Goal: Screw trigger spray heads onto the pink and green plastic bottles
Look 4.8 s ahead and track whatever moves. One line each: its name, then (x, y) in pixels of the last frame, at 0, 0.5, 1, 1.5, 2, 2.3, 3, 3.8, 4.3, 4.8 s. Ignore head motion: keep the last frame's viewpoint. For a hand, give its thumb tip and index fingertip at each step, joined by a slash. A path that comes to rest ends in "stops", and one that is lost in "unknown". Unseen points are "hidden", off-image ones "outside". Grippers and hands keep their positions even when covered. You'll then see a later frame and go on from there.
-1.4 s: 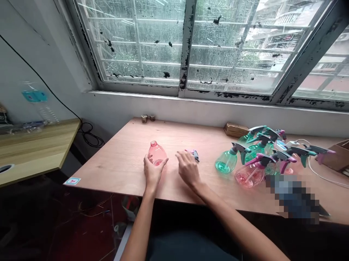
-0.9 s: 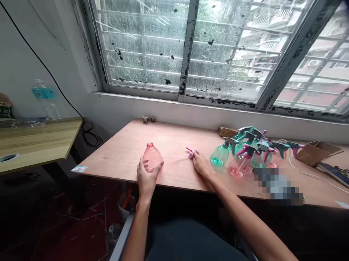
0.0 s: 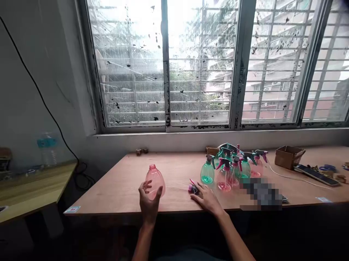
pink translucent plastic bottle: (155, 182) (142, 190) (148, 192) (153, 193) (164, 185) (163, 168) (169, 183) (184, 185) stops
pink and grey trigger spray head: (194, 189) (194, 188) (194, 188) (194, 188) (194, 188) (186, 182) (209, 190) (204, 189) (206, 190) (207, 187)
left hand: (160, 186)/(148, 181) (148, 193)/(135, 189) (155, 196)/(141, 191) (159, 195)/(146, 192) (170, 189)/(157, 180) (169, 170)/(155, 168) (161, 176)/(164, 179) (179, 183)/(176, 176) (178, 183)/(179, 179) (183, 192)/(175, 177)
right hand: (193, 195)/(193, 182) (198, 196)/(198, 183) (200, 197)/(201, 183) (193, 201)/(193, 184) (191, 195)/(190, 181) (186, 185)/(183, 180) (203, 183)/(202, 188) (196, 185)/(197, 187) (197, 187)/(199, 190) (199, 182)/(200, 186)

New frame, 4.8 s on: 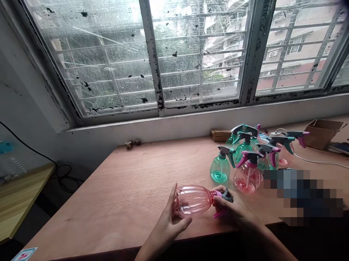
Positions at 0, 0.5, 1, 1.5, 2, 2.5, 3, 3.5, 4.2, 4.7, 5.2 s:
left hand: (190, 217)/(175, 185) (188, 213)/(179, 186) (188, 214)/(173, 185) (188, 214)/(175, 187) (191, 220)/(175, 185) (191, 221)/(176, 186) (196, 225)/(180, 186) (194, 223)/(176, 186) (190, 217)/(178, 187) (187, 216)/(174, 186) (189, 222)/(175, 186)
right hand: (215, 197)/(214, 197) (213, 203)/(211, 199) (213, 204)/(212, 201) (213, 203)/(212, 200) (212, 200)/(212, 200) stops

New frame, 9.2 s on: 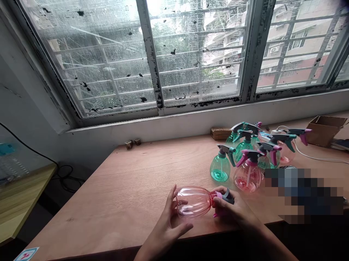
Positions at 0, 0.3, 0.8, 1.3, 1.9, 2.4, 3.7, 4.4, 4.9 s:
left hand: (190, 222)/(175, 186) (183, 215)/(177, 189) (185, 216)/(177, 187) (186, 216)/(174, 185) (188, 216)/(177, 186) (190, 221)/(175, 186) stops

